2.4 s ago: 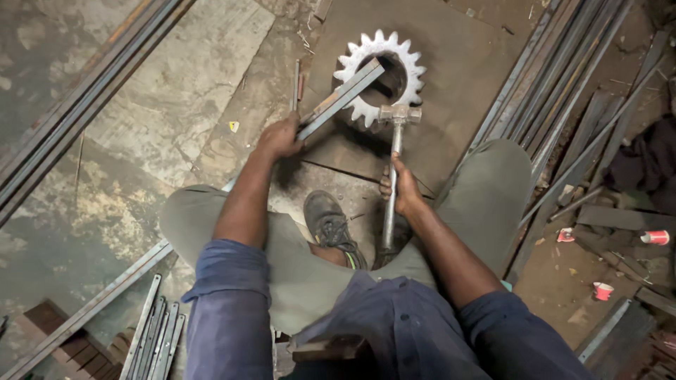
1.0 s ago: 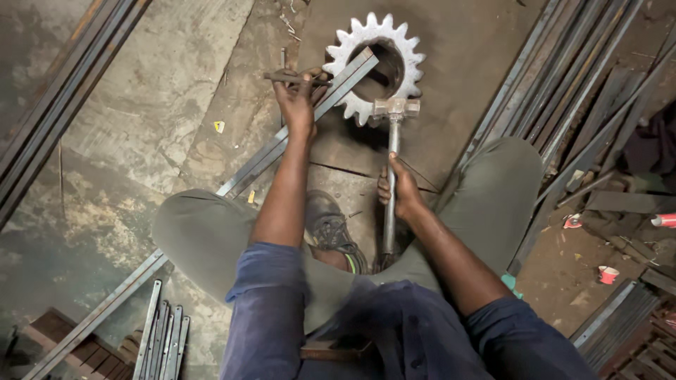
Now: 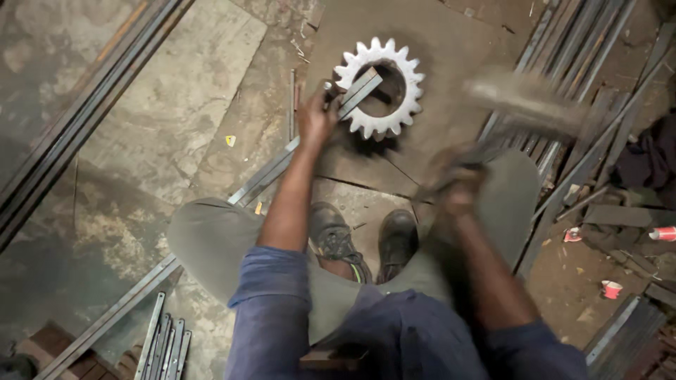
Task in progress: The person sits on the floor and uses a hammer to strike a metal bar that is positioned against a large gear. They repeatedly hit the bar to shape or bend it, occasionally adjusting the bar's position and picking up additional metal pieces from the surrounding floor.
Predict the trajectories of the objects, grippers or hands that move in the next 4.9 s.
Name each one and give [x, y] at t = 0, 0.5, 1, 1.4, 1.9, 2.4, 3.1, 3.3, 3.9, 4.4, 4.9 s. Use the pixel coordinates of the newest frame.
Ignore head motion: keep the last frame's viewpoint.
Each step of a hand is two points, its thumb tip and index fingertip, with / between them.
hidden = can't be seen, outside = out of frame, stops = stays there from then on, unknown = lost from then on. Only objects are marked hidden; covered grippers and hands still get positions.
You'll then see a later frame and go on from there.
steel-handled hammer: [496, 137] [398, 105] [384, 149] [386, 155] [388, 156] [392, 147] [392, 122] [397, 151] [389, 149] [388, 155] [396, 147]
pair of long grey metal bars: [265, 175] [265, 175] [265, 175] [265, 175] [265, 175] [265, 175] [265, 175] [265, 175] [276, 160] [261, 176] [308, 128]
dark pointed metal punch: [330, 95] [328, 96] [297, 100] [301, 101] [303, 102] [313, 88] [328, 93] [308, 95] [269, 163] [321, 112] [279, 167]
left hand: [339, 97]/[332, 86] [337, 92]/[331, 77] [309, 98]/[297, 94] [311, 96]/[300, 94] [314, 96]/[302, 94] [324, 94]/[319, 95] [335, 101]/[330, 93] [317, 97]/[317, 95] [261, 175]/[259, 167] [310, 115]/[309, 112] [280, 144]/[278, 140]
right hand: [460, 161]/[445, 171] [397, 129]/[406, 146] [380, 165]/[383, 180] [382, 168]/[383, 183] [383, 168]/[385, 183] [389, 162]/[390, 179] [380, 150]/[392, 162] [385, 163]/[392, 171] [376, 160]/[382, 166] [379, 164]/[383, 168] [386, 155]/[388, 156]

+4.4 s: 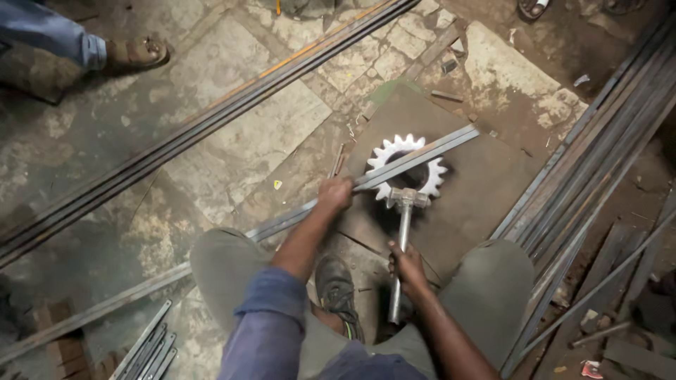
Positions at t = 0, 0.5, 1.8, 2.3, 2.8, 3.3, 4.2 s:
steel-handled hammer: [402, 239] [411, 236] [416, 242] [415, 241] [414, 242] [416, 245] [411, 244]
pair of long grey metal bars: [290, 218] [342, 195] [345, 200] [349, 197] [349, 197] [348, 200] [319, 204]
dark pointed metal punch: [357, 190] [307, 222] [333, 203] [343, 196] [340, 196] [342, 193] [356, 169]
left hand: [348, 189]/[348, 187] [316, 204]/[315, 201] [337, 215]/[330, 203] [345, 210]/[338, 199] [341, 211]/[338, 200] [342, 212]/[338, 196] [369, 169]/[354, 162]
right hand: [392, 243]/[395, 249] [401, 239]/[402, 243] [404, 243]/[409, 252] [403, 245]/[407, 253] [402, 245]/[405, 251] [405, 248]/[406, 253] [398, 250]/[402, 258]

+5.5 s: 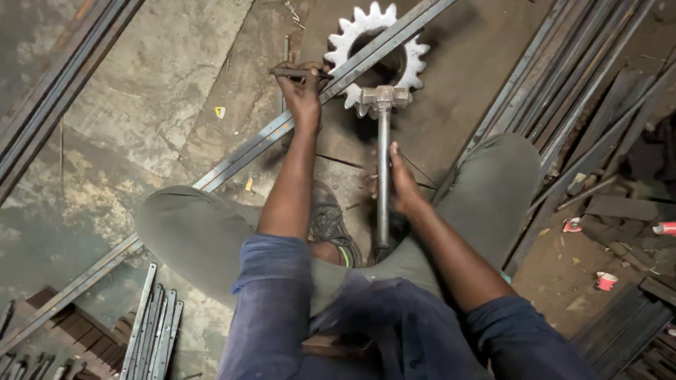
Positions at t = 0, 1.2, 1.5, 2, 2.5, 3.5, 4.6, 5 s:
steel-handled hammer: [383, 153] [395, 89] [391, 123] [391, 139] [389, 142] [395, 150] [462, 137] [323, 65]
dark pointed metal punch: [300, 73] [322, 69] [298, 67] [294, 69] [298, 74] [307, 78] [259, 40] [283, 43]
left hand: [315, 73]/[296, 65] [330, 89]/[329, 64] [309, 64]/[303, 65] [308, 70]/[289, 59] [309, 71]/[297, 68] [319, 72]/[310, 70] [271, 56]/[262, 38] [281, 63]/[278, 36]
right hand: [397, 144]/[373, 156] [393, 117]/[398, 107] [388, 137]/[388, 150] [391, 139]/[384, 157] [389, 141]/[383, 159] [394, 151]/[387, 167] [404, 146]/[416, 140] [357, 88]/[371, 84]

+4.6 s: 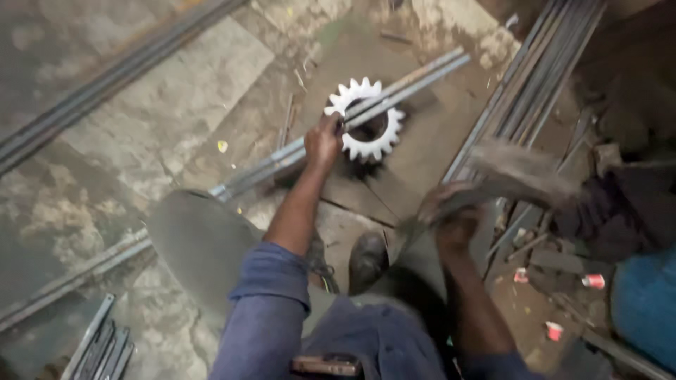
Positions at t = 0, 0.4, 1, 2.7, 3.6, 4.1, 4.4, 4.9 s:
steel-handled hammer: [491, 188] [396, 133] [378, 244] [431, 147] [376, 222] [370, 229] stops
pair of long grey metal bars: [280, 160] [280, 160] [280, 160] [364, 72] [301, 168] [321, 163] [342, 152] [303, 181]
dark pointed metal punch: [338, 121] [353, 126] [305, 124] [341, 87] [273, 184] [293, 170] [322, 152] [280, 192]
left hand: [343, 133]/[341, 120] [347, 139]/[352, 121] [302, 143]/[299, 135] [344, 88]/[339, 77] [277, 186]/[271, 173] [304, 187]/[296, 166] [333, 170]/[322, 152] [289, 206]/[275, 184]
right hand: [447, 194]/[458, 188] [418, 149]/[426, 149] [364, 234]/[369, 239] [425, 131]/[424, 136] [368, 206]/[365, 210] [360, 214]/[362, 220] [360, 213]/[363, 219] [357, 217]/[357, 219]

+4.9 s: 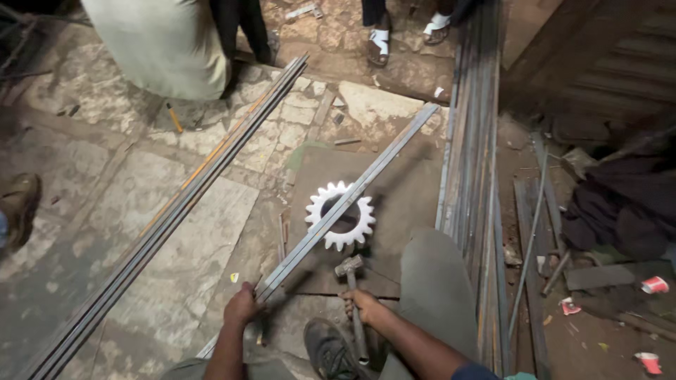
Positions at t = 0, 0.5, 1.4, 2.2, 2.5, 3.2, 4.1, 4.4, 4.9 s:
steel-handled hammer: [354, 298] [353, 296] [353, 290] [361, 278] [358, 268] [358, 268] [353, 269] [352, 272] [351, 275]
pair of long grey metal bars: [277, 278] [285, 263] [297, 258] [301, 247] [300, 249] [297, 251] [285, 251] [284, 247] [289, 241]
dark pointed metal punch: [259, 296] [265, 264] hidden [286, 257] [283, 261] [282, 264] [293, 257] [294, 257] [297, 251]
left hand: [270, 305]/[253, 290] [282, 286]/[264, 275] [293, 282]/[279, 271] [297, 273]/[286, 263] [294, 277]/[280, 265] [294, 280]/[282, 271] [296, 274]/[285, 263] [295, 268]/[289, 260] [301, 262]/[292, 252]
right hand: [337, 292]/[338, 294] [335, 287]/[343, 290] [338, 279]/[336, 286] [351, 276]/[348, 271] [357, 259]/[352, 268] [357, 267]/[357, 275] [362, 280]/[359, 285] [361, 283]/[358, 287] [363, 296]/[361, 298]

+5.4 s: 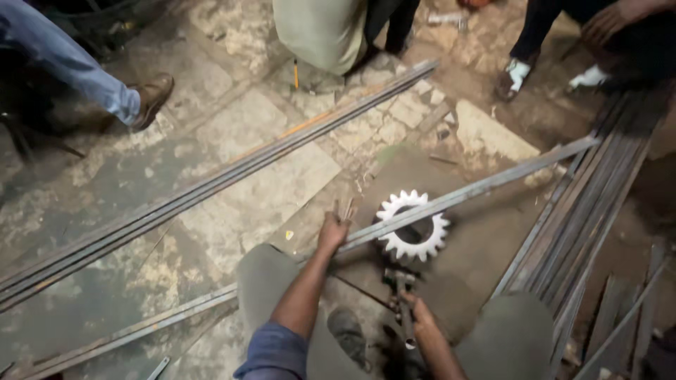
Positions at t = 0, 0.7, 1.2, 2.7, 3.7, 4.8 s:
steel-handled hammer: [404, 302] [396, 298] [396, 299] [388, 299] [409, 329] [409, 340]
dark pointed metal punch: [337, 213] [420, 202] [475, 207] [430, 208] [361, 225] [356, 240]
left hand: [350, 219]/[338, 218] [415, 193]/[422, 194] [469, 192]/[479, 198] [436, 193]/[441, 196] [363, 224]/[356, 219] [361, 236]/[350, 230]
right hand: [399, 287]/[392, 292] [389, 279]/[387, 282] [388, 276]/[388, 280] [378, 284]/[388, 272] [400, 328]/[411, 314] [399, 329]/[407, 318]

